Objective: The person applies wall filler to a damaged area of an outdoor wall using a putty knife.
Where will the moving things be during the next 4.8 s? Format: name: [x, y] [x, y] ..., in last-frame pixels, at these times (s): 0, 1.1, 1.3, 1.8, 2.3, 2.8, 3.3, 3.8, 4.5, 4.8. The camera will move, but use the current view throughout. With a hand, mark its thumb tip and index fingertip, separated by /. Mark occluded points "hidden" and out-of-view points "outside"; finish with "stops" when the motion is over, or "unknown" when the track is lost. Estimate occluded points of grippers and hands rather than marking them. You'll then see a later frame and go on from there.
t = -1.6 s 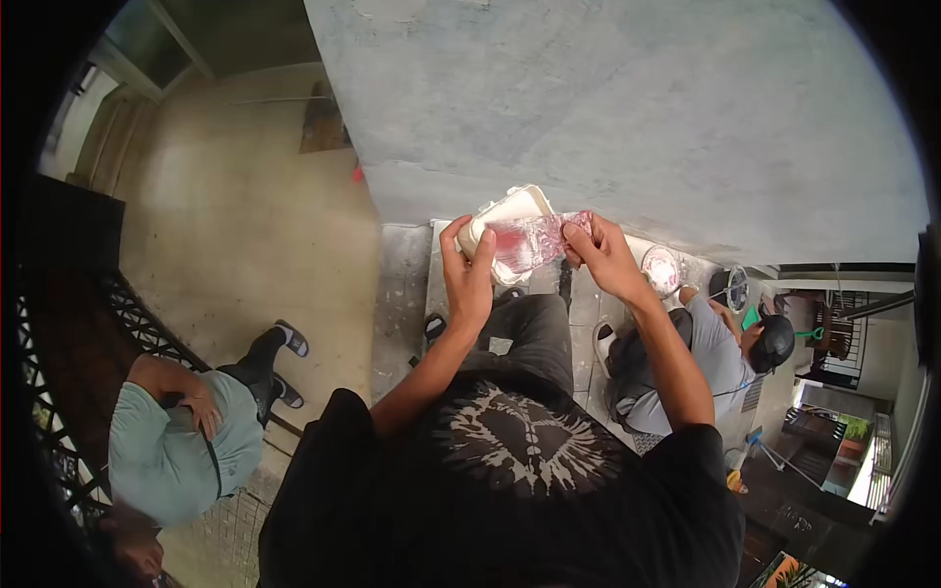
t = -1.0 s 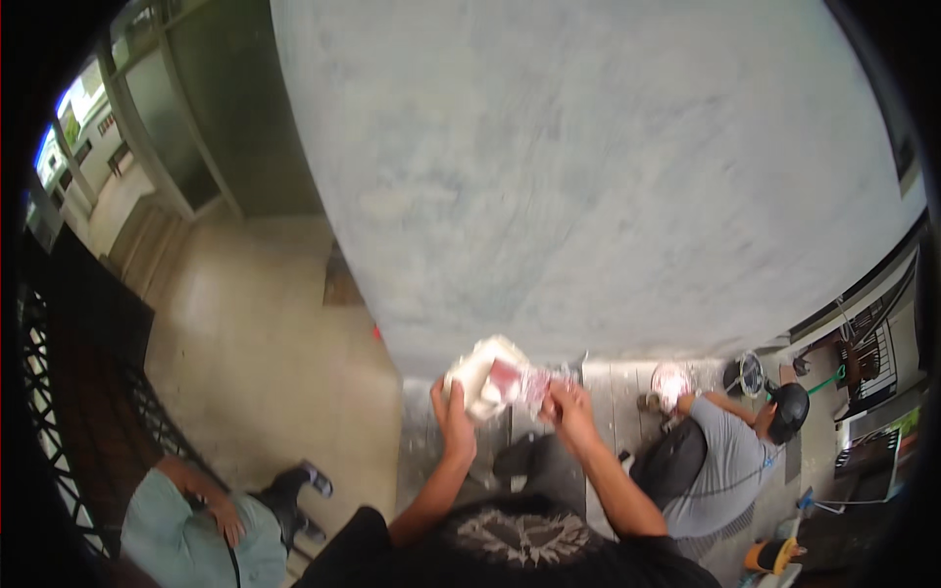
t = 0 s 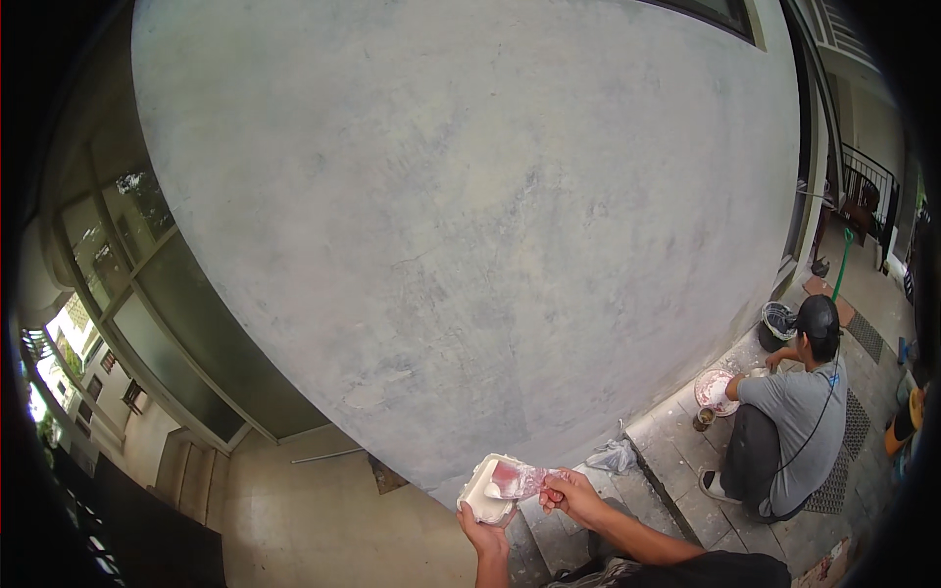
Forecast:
white rectangular tub of wall filler: [490, 490] [480, 493] [485, 498] [490, 495] [476, 531] [479, 569] outside stops
red plastic putty knife: [526, 481] [517, 461] [519, 465] [518, 461] [520, 435] [568, 404] [506, 327] [524, 176] [479, 234] [433, 255]
left hand: [459, 502]/[469, 489] [457, 510]/[454, 506] [461, 515]/[460, 506] [459, 514]/[462, 497] [446, 552]/[451, 535] outside/[459, 573] outside stops
right hand: [547, 479]/[546, 486] [548, 453]/[548, 461] [551, 457]/[547, 462] [553, 458]/[543, 463] [566, 442]/[555, 451] [618, 411]/[620, 436] [567, 317]/[572, 343] [542, 229]/[530, 199] [486, 243]/[491, 229] [427, 290]/[432, 284]

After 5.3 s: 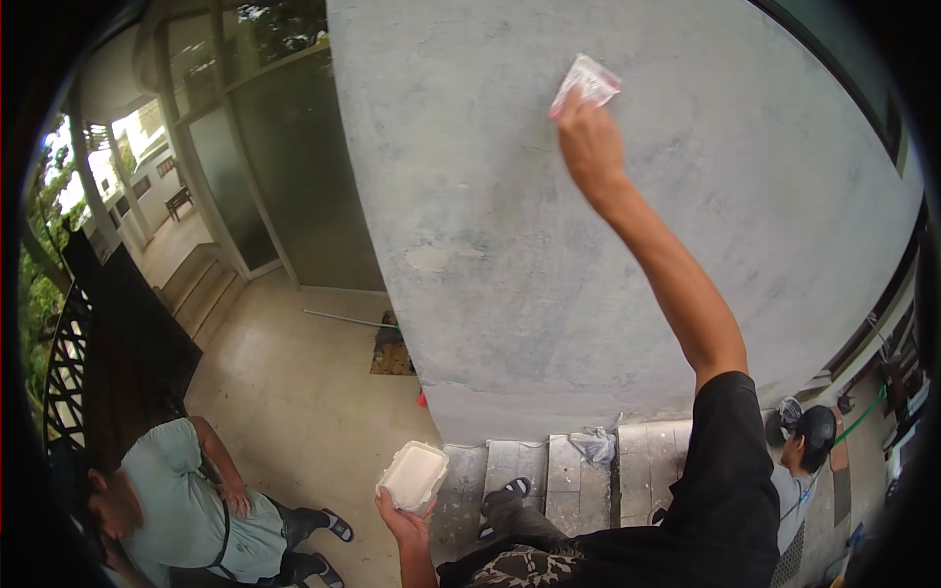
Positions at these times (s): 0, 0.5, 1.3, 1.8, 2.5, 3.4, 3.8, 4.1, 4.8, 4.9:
white rectangular tub of wall filler: [412, 478] [417, 468] [409, 473] [419, 472] [423, 463] [423, 457] [435, 434] [443, 422] [408, 435] [410, 434]
red plastic putty knife: [585, 87] [616, 75] [535, 192] [560, 181] [587, 107] [620, 111] [638, 114] [581, 165] [577, 226] [614, 153]
left hand: [380, 489]/[388, 478] [385, 480]/[394, 468] [374, 488]/[384, 475] [382, 485]/[393, 472] [387, 475]/[398, 463] [383, 463]/[399, 453] [391, 444]/[404, 434] [399, 428]/[416, 418] [368, 440]/[385, 429] [371, 441]/[386, 430]
right hand: [574, 117]/[580, 90] [612, 103]/[616, 73] [538, 216]/[530, 185] [572, 199]/[562, 171] [598, 140]/[589, 106] [636, 181]/[632, 158] [647, 134]/[637, 116] [584, 199]/[575, 179] [587, 238]/[580, 220] [617, 179]/[613, 161]

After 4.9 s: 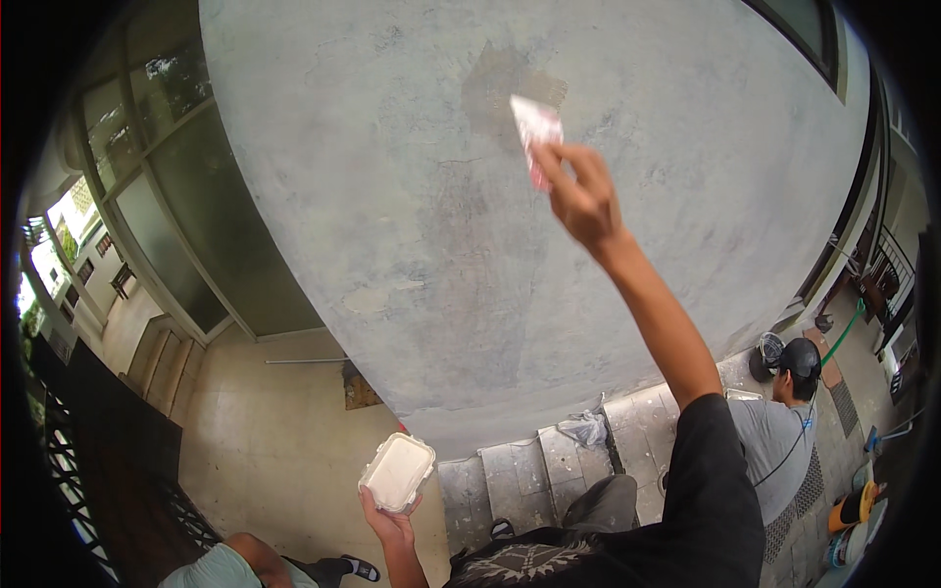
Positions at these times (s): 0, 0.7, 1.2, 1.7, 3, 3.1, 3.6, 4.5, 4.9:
red plastic putty knife: [540, 138] [495, 121] [493, 88] [530, 82] [586, 90] [602, 81] [550, 123] [637, 100] [615, 105]
right hand: [549, 167]/[540, 147] [497, 161]/[484, 146] [496, 125]/[477, 110] [529, 119]/[519, 107] [593, 98]/[594, 88] [597, 94]/[597, 82] [562, 153]/[559, 137] [650, 97]/[641, 109] [645, 109]/[632, 108]

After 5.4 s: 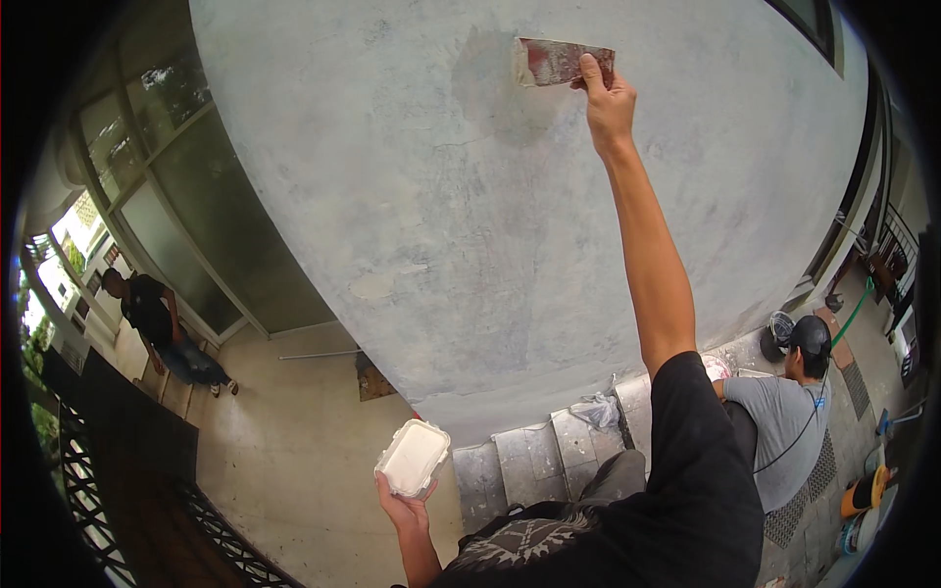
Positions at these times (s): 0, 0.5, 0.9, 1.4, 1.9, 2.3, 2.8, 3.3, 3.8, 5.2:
white rectangular tub of wall filler: [413, 457] [414, 467] [423, 466] [420, 468] [447, 395] [465, 397] [488, 414] [496, 421] [517, 428] [492, 434]
red plastic putty knife: [565, 65] [504, 112] [607, 73] [554, 70] [439, 285] [486, 429] [515, 447] [542, 392] [560, 386] [524, 421]
left hand: [374, 475]/[390, 459] [377, 484]/[388, 468] [383, 485]/[396, 467] [383, 486]/[393, 468] [405, 405]/[417, 397] [418, 403]/[430, 397] [445, 417]/[456, 410] [461, 425]/[463, 414] [495, 430]/[486, 415] [466, 434]/[468, 426]
right hand: [585, 59]/[577, 70] [504, 140]/[494, 120] [621, 78]/[612, 85] [581, 69]/[569, 75] [487, 291]/[466, 284] [514, 438]/[489, 433] [543, 453]/[518, 447] [554, 386]/[555, 383] [548, 364]/[566, 368] [525, 390]/[524, 403]

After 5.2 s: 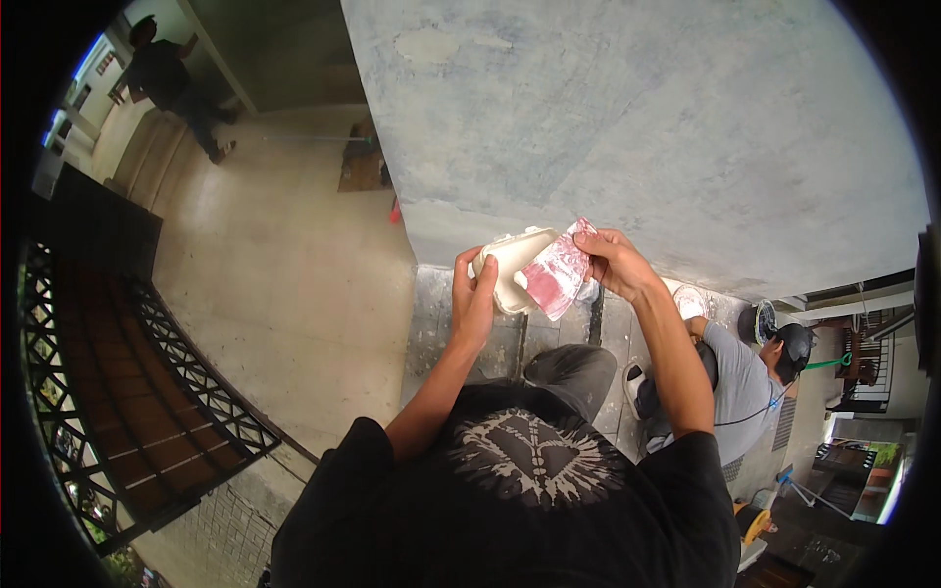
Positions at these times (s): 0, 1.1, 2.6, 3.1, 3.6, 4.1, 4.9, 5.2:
white rectangular tub of wall filler: [515, 269] [513, 257] [414, 269] [402, 274] stops
red plastic putty knife: [560, 269] [608, 217] [686, 20] [629, 33] [628, 46] [608, 41] [648, 34] [643, 16]
left hand: [488, 259]/[486, 250] [460, 239]/[482, 232] [360, 283]/[384, 262] stops
right hand: [576, 235]/[568, 248] [650, 212]/[630, 214] [684, 47]/[696, 30] [624, 63]/[623, 33] [622, 73]/[619, 45] [608, 70]/[601, 46] [642, 62]/[641, 35] [638, 49]/[635, 27]

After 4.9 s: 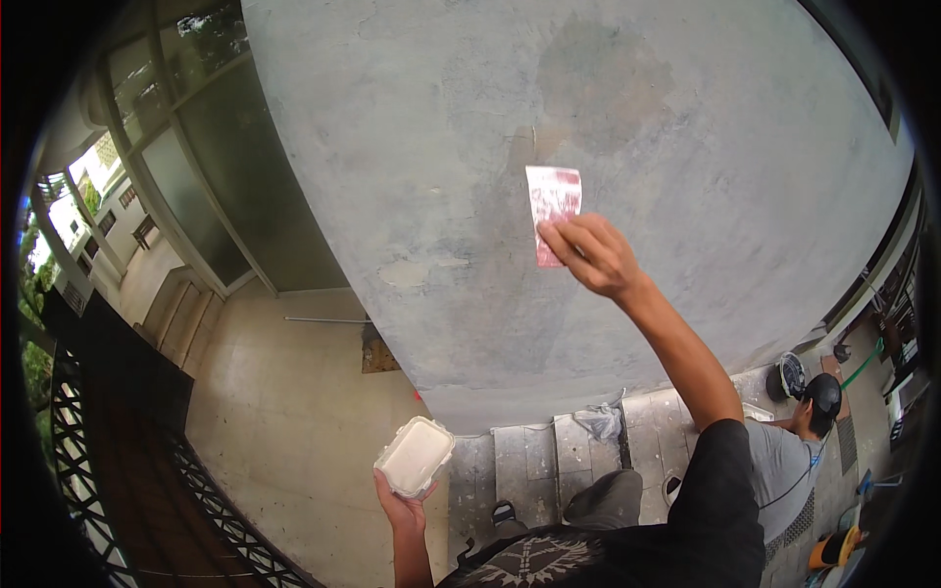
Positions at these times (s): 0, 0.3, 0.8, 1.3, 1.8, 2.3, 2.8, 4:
red plastic putty knife: [554, 213] [549, 192] [563, 200] [557, 165] [512, 176] [528, 183] [514, 155] [512, 261]
right hand: [560, 240]/[546, 221] [556, 225]/[543, 210] [564, 231]/[550, 217] [559, 204]/[547, 185] [521, 213]/[504, 197] [543, 194]/[539, 183] [528, 137]/[530, 128] [518, 277]/[505, 268]

